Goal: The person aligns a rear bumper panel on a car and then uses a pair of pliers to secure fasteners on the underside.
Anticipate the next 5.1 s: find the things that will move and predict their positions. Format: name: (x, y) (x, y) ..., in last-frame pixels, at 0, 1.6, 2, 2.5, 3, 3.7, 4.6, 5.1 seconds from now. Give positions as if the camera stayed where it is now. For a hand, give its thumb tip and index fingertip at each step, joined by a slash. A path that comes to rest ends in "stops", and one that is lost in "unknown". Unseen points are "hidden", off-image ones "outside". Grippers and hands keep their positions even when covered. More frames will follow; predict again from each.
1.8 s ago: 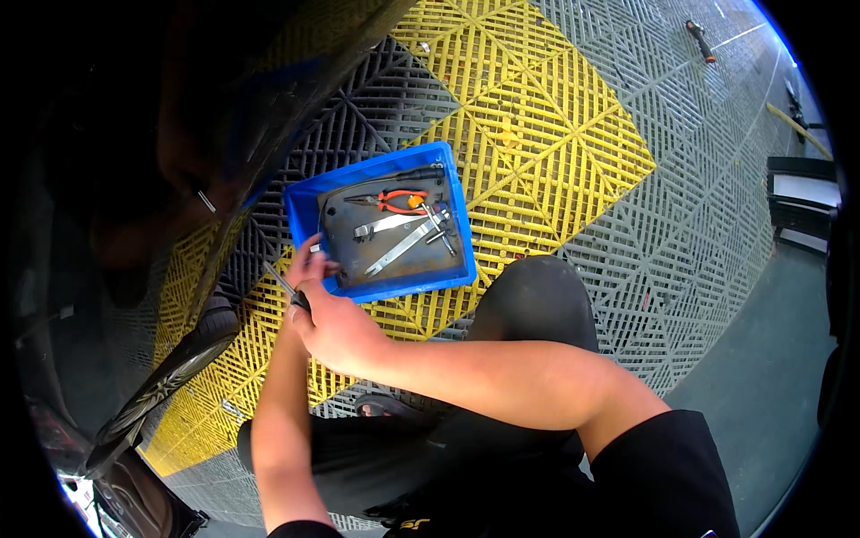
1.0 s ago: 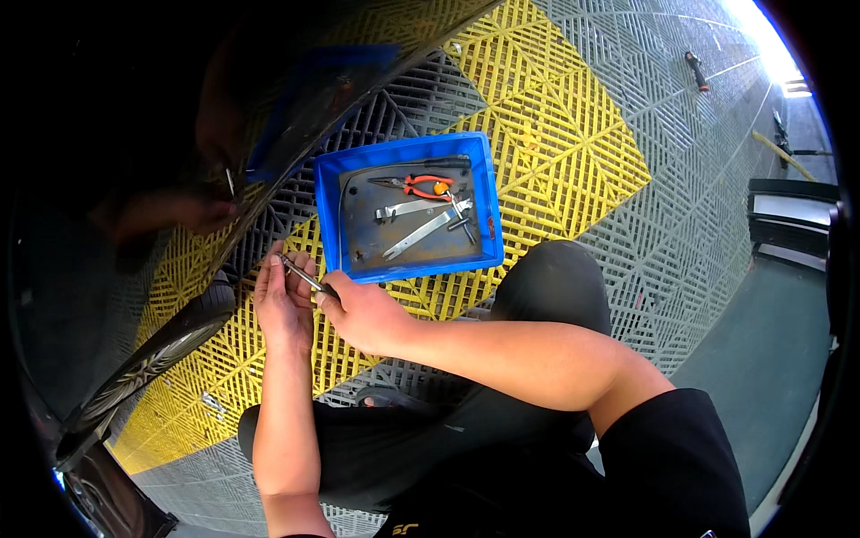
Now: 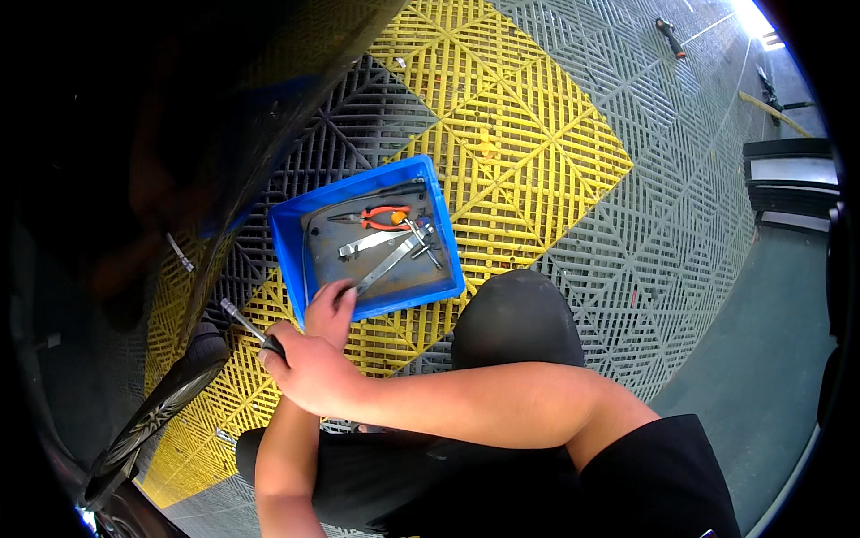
black-handled socket driver: (262, 336) (256, 364) (251, 405) (205, 427) hidden hidden (143, 437) (142, 421)
small chrome socket: (228, 307) (214, 380) (210, 425) hidden hidden hidden hidden hidden
silver screw with washer: hidden (208, 382) (197, 433) hidden hidden hidden hidden hidden
left hand: (351, 285)/(347, 272) (202, 387)/(209, 379) (190, 433)/(197, 420) (140, 411)/(147, 398) (151, 413)/(156, 401) (156, 413)/(154, 402) (145, 444)/(143, 430) (104, 445)/(108, 432)
right hand: (269, 351)/(277, 338) (260, 378)/(255, 358) (263, 416)/(254, 398) (247, 359)/(234, 342) unknown

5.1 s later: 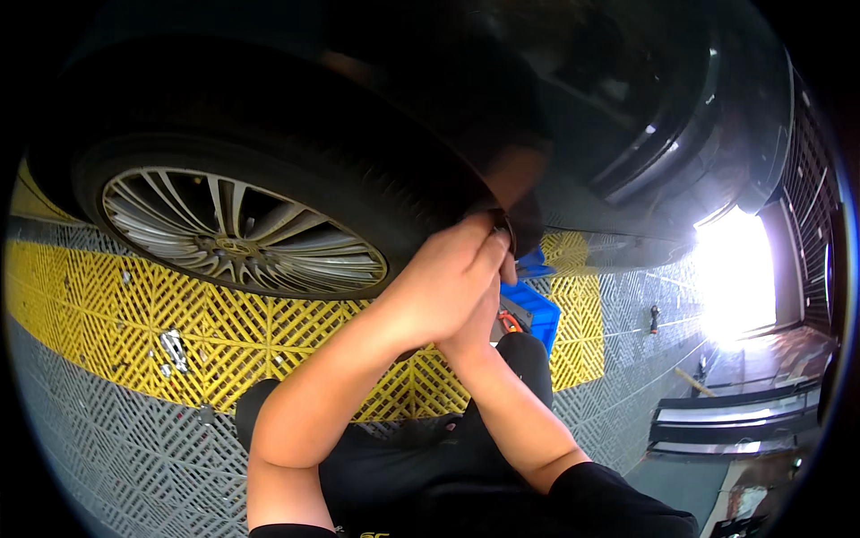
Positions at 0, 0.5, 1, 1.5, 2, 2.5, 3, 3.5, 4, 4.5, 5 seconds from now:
black-handled socket driver: (449, 273) (460, 265) (470, 258) (446, 275) (454, 281) (448, 272) (433, 259) (435, 263) (442, 262) (427, 261) (437, 264)
left hand: (502, 236)/(506, 241) (509, 194)/(521, 197) (499, 212)/(521, 198) (469, 208)/(497, 203) (463, 202)/(487, 205) (439, 207)/(467, 191) (428, 215)/(476, 175) (433, 201)/(467, 170) (423, 204)/(457, 193) (398, 204)/(414, 181) (401, 201)/(416, 183)
right hand: (432, 277)/(447, 249) (463, 318)/(465, 293) (457, 285)/(459, 268) (448, 300)/(445, 282) (466, 312)/(451, 301) (456, 296)/(448, 283) (435, 278)/(446, 261) (440, 272)/(431, 260) (462, 270)/(441, 267) (454, 277)/(425, 260) (464, 277)/(439, 265)

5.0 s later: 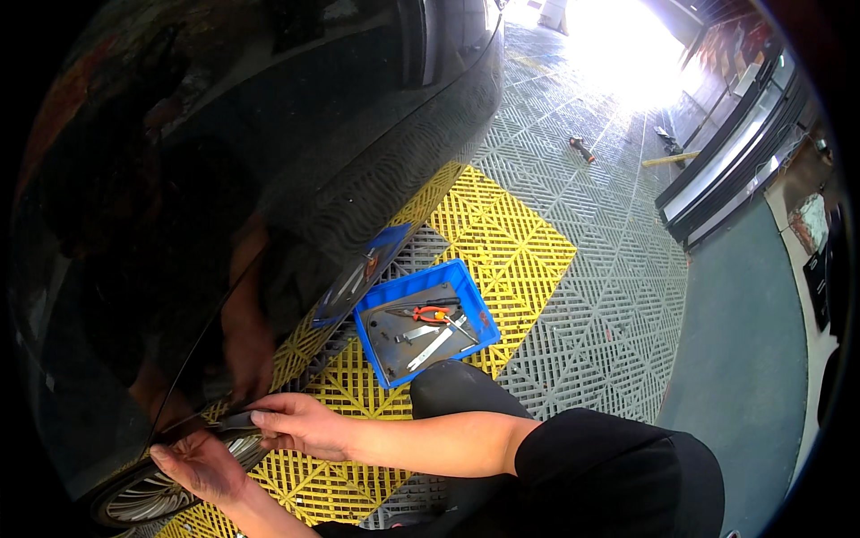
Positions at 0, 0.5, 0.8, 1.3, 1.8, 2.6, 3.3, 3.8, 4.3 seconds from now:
black-handled socket driver: (232, 422) (278, 410) (307, 438) (264, 427) (256, 437) (307, 426) (291, 444) (296, 445) (299, 406)
small chrome socket: hidden (235, 427) hidden hidden hidden (285, 464) (252, 449) (278, 448) (288, 390)
silver screw with washer: hidden hidden hidden hidden hidden (237, 453) (227, 465) (272, 450) (284, 383)
left hand: (150, 448)/(152, 418) (150, 444)/(145, 412) (160, 446)/(150, 409) (161, 447)/(162, 420) (174, 456)/(176, 427) (237, 462)/(225, 446) (227, 473)/(215, 457) (234, 491)/(211, 460) (183, 451)/(178, 421)
right hand: (256, 412)/(244, 413) (301, 391)/(300, 388) (294, 435)/(267, 407) (260, 437)/(244, 401) (256, 437)/(234, 405) (299, 386)/(294, 390) (290, 411)/(301, 438) (283, 429)/(296, 443) (286, 391)/(292, 419)

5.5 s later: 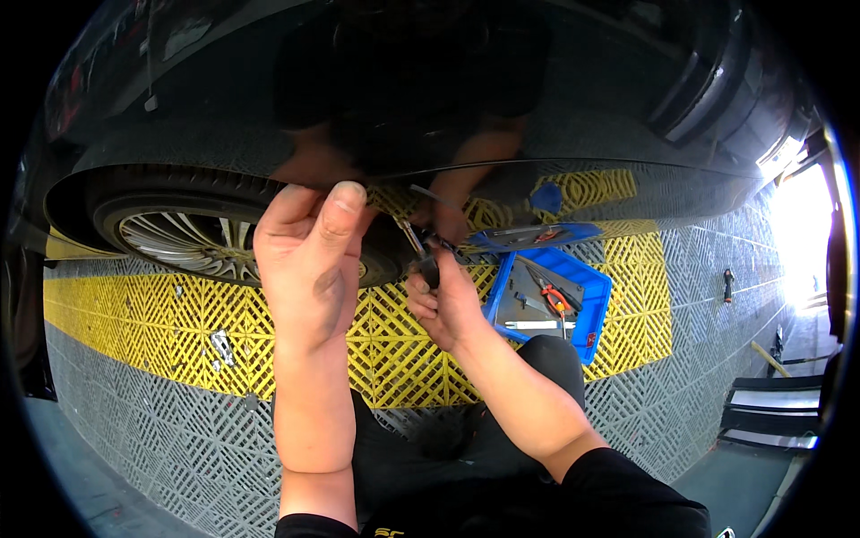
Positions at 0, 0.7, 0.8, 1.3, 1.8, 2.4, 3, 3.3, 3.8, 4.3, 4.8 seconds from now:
black-handled socket driver: (425, 260) (414, 260) (413, 258) (395, 248) (385, 244) (376, 239) (373, 239) (373, 238) (365, 236) (374, 239) (380, 240)
left hand: (341, 198)/(345, 170) (333, 197)/(335, 179) (331, 201)/(334, 179) (318, 202)/(324, 171) (306, 202)/(314, 180) (296, 208)/(299, 176) (300, 196)/(304, 166) (295, 192)/(313, 165) (273, 183)/(301, 161) (311, 191)/(308, 169) (315, 189)/(307, 173)
right hand: (432, 241)/(417, 267) (424, 238)/(404, 265) (422, 237)/(400, 263) (418, 247)/(399, 239) (407, 245)/(392, 241) (403, 241)/(384, 238) (403, 233)/(378, 258) (402, 235)/(380, 267) (397, 226)/(360, 251) (405, 234)/(379, 239) (409, 230)/(383, 245)

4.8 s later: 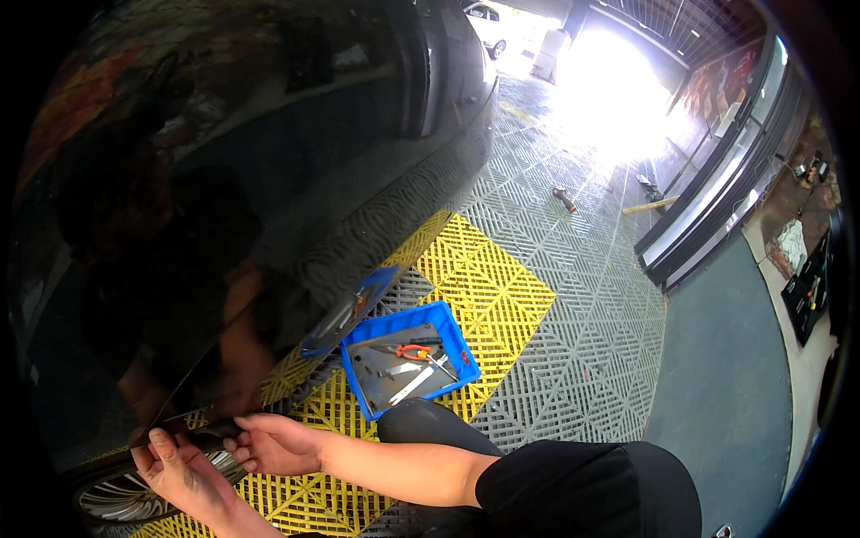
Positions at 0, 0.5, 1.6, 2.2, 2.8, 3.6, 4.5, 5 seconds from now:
left hand: (148, 431)/(142, 419) (150, 429)/(145, 418) (151, 431)/(147, 422) (151, 428)/(147, 421) (150, 430)/(140, 417) (155, 434)/(143, 423) (172, 426)/(151, 413) (160, 421)/(146, 414)
right hand: (234, 409)/(224, 432) (243, 401)/(237, 433) (238, 421)/(241, 449) (240, 420)/(232, 439) (242, 417)/(236, 434) (240, 417)/(235, 438) (244, 412)/(237, 439) (238, 410)/(243, 437)

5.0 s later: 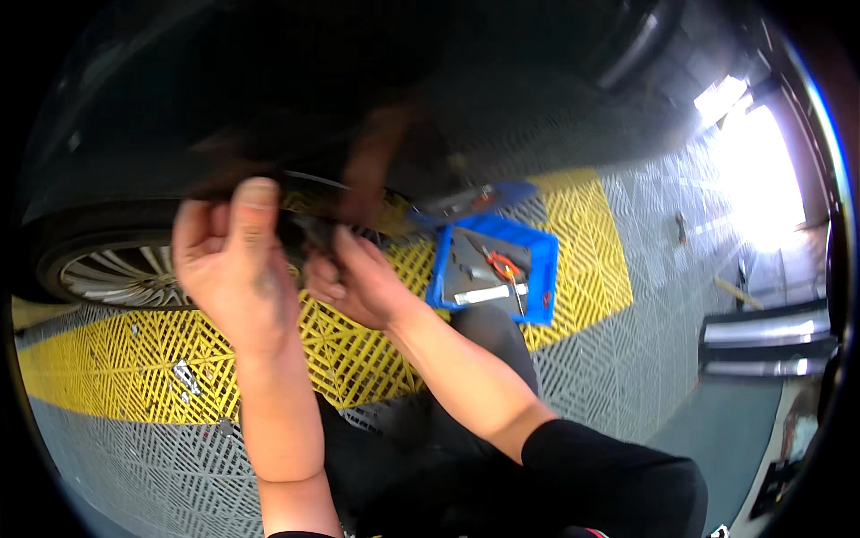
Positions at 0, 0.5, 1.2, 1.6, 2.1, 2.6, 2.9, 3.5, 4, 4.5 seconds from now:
black-handled socket driver: (316, 234) (286, 235) (284, 232) (341, 277) (518, 254) hidden hidden hidden hidden hidden
left hand: (249, 187)/(231, 172) (199, 199)/(207, 190) (166, 202)/(181, 166) (166, 197)/(186, 164) (187, 197)/(203, 167) (167, 221)/(184, 169) (253, 260)/(252, 228) (344, 293)/(343, 271) (339, 287)/(332, 273) (360, 241)/(373, 225)
right hand: (338, 225)/(325, 258) (318, 224)/(296, 241) (309, 228)/(304, 255) (361, 272)/(352, 282) (525, 260)/(527, 255) (468, 285)/(472, 272) (486, 274)/(486, 266) (377, 287)/(387, 248) (359, 272)/(380, 222) (346, 280)/(347, 229)

